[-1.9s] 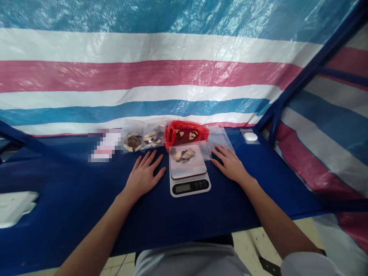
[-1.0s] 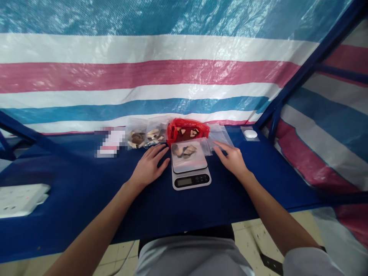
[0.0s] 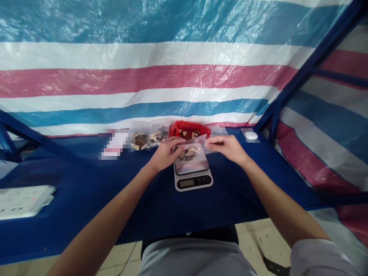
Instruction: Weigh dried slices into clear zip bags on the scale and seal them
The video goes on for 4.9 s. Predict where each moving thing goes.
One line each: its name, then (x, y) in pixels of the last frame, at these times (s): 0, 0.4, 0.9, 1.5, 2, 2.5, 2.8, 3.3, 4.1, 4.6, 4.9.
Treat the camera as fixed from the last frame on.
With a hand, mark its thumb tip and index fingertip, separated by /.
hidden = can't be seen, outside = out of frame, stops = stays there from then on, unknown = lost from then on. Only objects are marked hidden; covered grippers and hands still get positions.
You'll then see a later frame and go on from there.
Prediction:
clear zip bag filled with dried slices: (190, 150) (188, 149) (190, 149) (190, 149) (190, 155) (190, 156) (190, 156) (190, 157) (189, 159) stops
left hand: (185, 147)/(188, 142) (194, 131)/(197, 131) (187, 134)/(185, 137) (186, 130)/(184, 133) (182, 137)/(181, 140) (179, 138)/(178, 141) (179, 138)/(178, 141) (179, 139)/(178, 141) (179, 141)/(178, 144) stops
right hand: (207, 147)/(205, 142) (202, 137)/(199, 134) (204, 129)/(202, 125) (200, 131)/(199, 133) (198, 134)/(198, 137) (197, 136)/(196, 138) (197, 135)/(197, 138) (196, 136)/(195, 140) (194, 137)/(193, 140) stops

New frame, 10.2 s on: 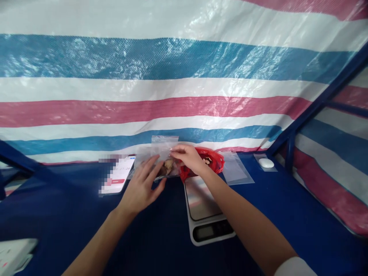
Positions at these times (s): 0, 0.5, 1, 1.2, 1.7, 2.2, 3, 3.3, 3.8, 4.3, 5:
clear zip bag filled with dried slices: (165, 157) (152, 158) (154, 163) (154, 163) (156, 163) (151, 163) stops
left hand: (163, 178)/(165, 161) (146, 166)/(154, 154) (149, 169)/(152, 159) (154, 168)/(155, 158) (154, 166)/(156, 157) (171, 186)/(173, 174) (180, 195)/(179, 180) stops
right hand: (169, 154)/(169, 152) (166, 153)/(164, 151) (164, 170)/(161, 163) (163, 169)/(161, 163) (167, 170)/(163, 163) (220, 181)/(213, 173) (230, 182)/(225, 175) (230, 182)/(226, 175) (230, 182)/(226, 175) (230, 180)/(227, 172) (235, 175)/(230, 174)

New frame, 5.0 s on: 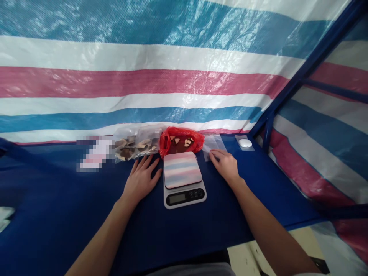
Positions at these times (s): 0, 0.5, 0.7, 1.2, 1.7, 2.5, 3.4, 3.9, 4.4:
empty clear zip bag: (214, 146) (213, 148) (211, 153) (192, 155) (163, 153) (165, 158) (166, 161) (170, 156) (170, 159)
left hand: (160, 170)/(159, 159) (160, 165)/(162, 159) (174, 155)/(177, 150) (182, 147)/(183, 143) (164, 142)/(165, 138) (162, 143)/(163, 144) (169, 140)/(167, 150) (172, 141)/(170, 150) (174, 143)/(171, 151)
right hand: (211, 154)/(208, 153) (215, 148)/(212, 149) (210, 145)/(206, 147) (199, 141)/(195, 143) (186, 138)/(180, 141) (174, 139)/(173, 136) (177, 141)/(175, 144) (173, 144)/(172, 148) (175, 148)/(175, 151)

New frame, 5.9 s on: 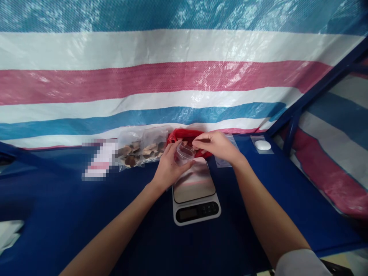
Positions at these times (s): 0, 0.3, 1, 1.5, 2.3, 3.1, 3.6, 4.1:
left hand: (193, 161)/(185, 140) (194, 163)/(184, 139) (192, 160)/(183, 141) (194, 160)/(184, 142) (187, 154)/(180, 141) stops
right hand: (192, 145)/(191, 149) (182, 153)/(183, 156) (186, 147)/(184, 147) (187, 149)/(186, 152) (197, 145)/(194, 145) (197, 146)/(194, 144) (197, 149)/(195, 147) (199, 149)/(195, 149)

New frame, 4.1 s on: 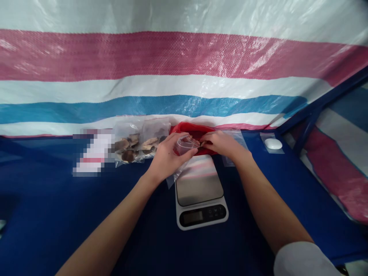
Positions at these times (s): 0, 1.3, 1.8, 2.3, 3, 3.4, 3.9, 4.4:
small dried slice: (201, 144) (192, 148) hidden hidden hidden hidden hidden hidden
small dried slice: hidden hidden hidden hidden (193, 140) (196, 136) (188, 146) hidden
left hand: (196, 151)/(192, 136) (202, 159)/(198, 139) (198, 155)/(193, 135) (196, 154)/(190, 134) (195, 153)/(190, 135) (195, 153)/(190, 135) (198, 158)/(194, 137) (197, 155)/(189, 135)
right hand: (204, 145)/(200, 144) (195, 150)/(192, 152) (202, 143)/(195, 141) (197, 144)/(195, 145) (193, 141)/(193, 142) (199, 135)/(195, 136) (190, 148)/(184, 148) (196, 145)/(190, 140)

